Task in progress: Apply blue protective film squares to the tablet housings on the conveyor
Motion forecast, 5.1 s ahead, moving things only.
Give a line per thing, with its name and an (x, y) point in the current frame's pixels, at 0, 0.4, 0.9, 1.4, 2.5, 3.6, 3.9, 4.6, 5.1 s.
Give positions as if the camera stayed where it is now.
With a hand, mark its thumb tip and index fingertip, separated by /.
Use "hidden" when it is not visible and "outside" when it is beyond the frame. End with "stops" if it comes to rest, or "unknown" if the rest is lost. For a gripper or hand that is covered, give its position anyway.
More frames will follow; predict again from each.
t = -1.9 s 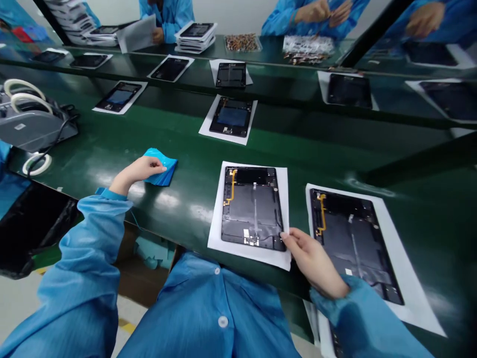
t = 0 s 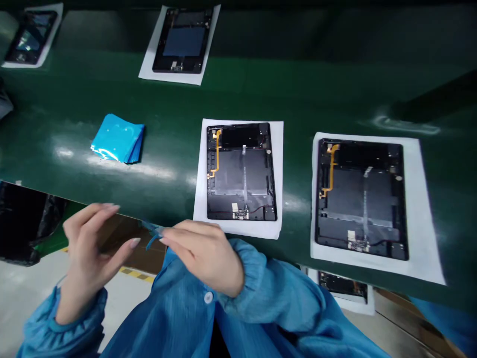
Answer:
blue protective film square: (154, 233) (192, 216) (230, 170) (240, 162) (238, 160) (235, 158) (235, 157) (236, 158) (245, 165)
right hand: (162, 239)/(154, 240) (220, 224)/(206, 227) (251, 177)/(253, 182) (261, 171)/(274, 181) (263, 175)/(274, 183) (261, 173)/(271, 185) (259, 172)/(271, 185) (255, 171)/(268, 181) (287, 165)/(290, 167)

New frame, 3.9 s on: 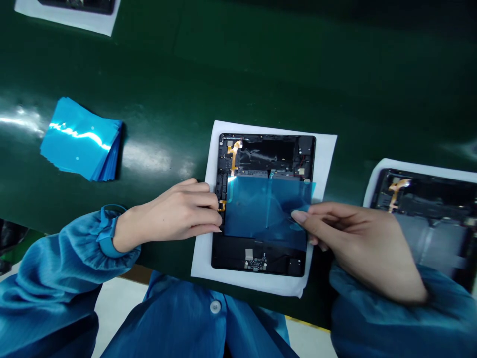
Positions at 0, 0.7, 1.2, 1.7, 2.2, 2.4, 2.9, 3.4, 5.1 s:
blue protective film square: (268, 209) (271, 211) (290, 216) (276, 207) (270, 210) (272, 219) (283, 243) (289, 248) outside
left hand: (220, 227)/(214, 225) (226, 218)/(225, 211) (253, 213)/(284, 217) (221, 208)/(246, 173) (219, 216)/(242, 169) (218, 214)/(241, 168) (219, 213)/(236, 162) (216, 210)/(232, 161) (207, 141)/(209, 124)
right hand: (289, 211)/(297, 222) (285, 212)/(293, 214) (337, 212)/(330, 203) (257, 240)/(239, 218) (242, 231)/(227, 206) (248, 240)/(232, 214) (290, 227)/(274, 198) (277, 223)/(266, 193) unknown

